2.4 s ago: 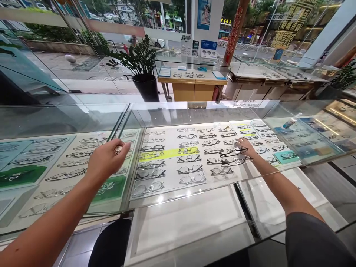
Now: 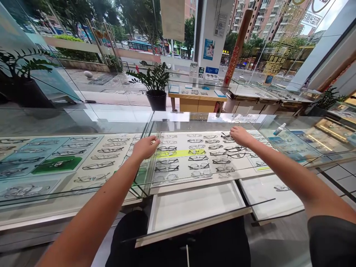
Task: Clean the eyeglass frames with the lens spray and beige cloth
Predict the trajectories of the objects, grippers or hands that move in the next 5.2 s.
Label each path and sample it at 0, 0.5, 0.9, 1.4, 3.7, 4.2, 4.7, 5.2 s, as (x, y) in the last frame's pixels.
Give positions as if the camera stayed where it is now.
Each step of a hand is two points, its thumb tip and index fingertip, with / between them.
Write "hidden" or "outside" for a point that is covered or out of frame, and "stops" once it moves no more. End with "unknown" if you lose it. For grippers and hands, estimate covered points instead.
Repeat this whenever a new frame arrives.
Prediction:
thin dark-rimmed eyeglasses: hidden hidden hidden hidden hidden hidden (229, 160) (224, 189)
left hand: (160, 141)/(157, 145) (161, 140)/(156, 145) (161, 139)/(156, 145) (161, 139)/(156, 145) (154, 136)/(150, 141) (154, 136)/(151, 141) (157, 139)/(154, 143) (159, 140)/(156, 143)
right hand: (232, 136)/(231, 138) (232, 140)/(231, 141) (234, 143)/(232, 142) (226, 159)/(230, 162) (228, 141)/(228, 143) unknown

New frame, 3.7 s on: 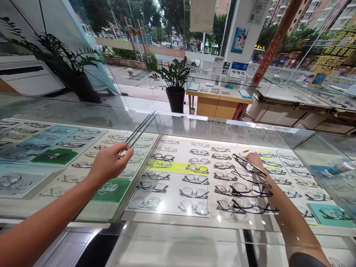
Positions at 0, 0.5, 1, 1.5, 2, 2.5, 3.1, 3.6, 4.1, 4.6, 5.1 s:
thin dark-rimmed eyeglasses: hidden hidden (239, 206) outside (242, 156) (240, 146) (245, 148) (245, 154) stops
left hand: (133, 150)/(128, 155) (133, 150)/(130, 155) (135, 154)/(133, 158) (139, 156)/(136, 159) (138, 155)/(135, 159) (136, 153)/(131, 159) (136, 154)/(133, 158) (136, 155)/(135, 159) (137, 155)/(135, 159) (137, 154)/(137, 158) (137, 155)/(134, 159)

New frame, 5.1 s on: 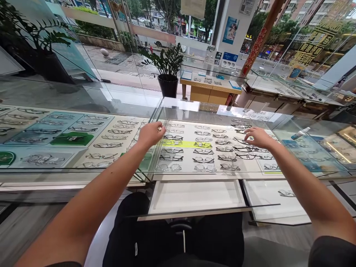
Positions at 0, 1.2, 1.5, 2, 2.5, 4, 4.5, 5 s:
black oval eyeglasses: (245, 148) (248, 143) stops
black round eyeglasses: (247, 156) (247, 156) (247, 156) (249, 151) (251, 148) stops
right hand: (246, 140)/(246, 142) (251, 142)/(250, 144) (251, 152)/(250, 152) (251, 150)/(250, 151) (240, 159)/(240, 162) (183, 149)/(189, 145) (181, 151)/(187, 150) (181, 149)/(186, 150)

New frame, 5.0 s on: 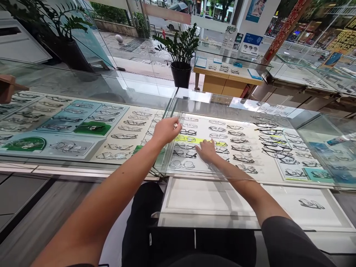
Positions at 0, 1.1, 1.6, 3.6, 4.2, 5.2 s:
dark eyeglass frames bunch: (244, 163) (244, 163) (244, 163) hidden (241, 180) (247, 146)

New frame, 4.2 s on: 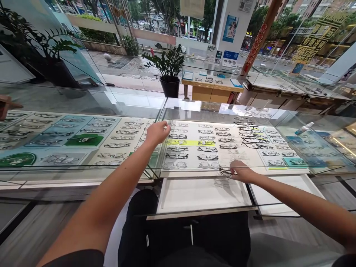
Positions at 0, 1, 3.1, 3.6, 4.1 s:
dark eyeglass frames bunch: (229, 172) (222, 136) (223, 141) stops
right hand: (234, 174)/(234, 173) (230, 142)/(233, 141) unknown

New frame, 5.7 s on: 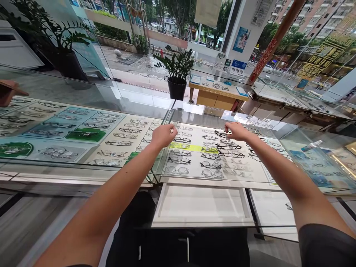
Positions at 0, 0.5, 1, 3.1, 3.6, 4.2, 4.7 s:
thin metal-rimmed eyeglasses: hidden hidden hidden hidden hidden (200, 191) (221, 122)
right hand: (228, 136)/(227, 132) (229, 139)/(227, 135) (225, 143)/(226, 143) unknown

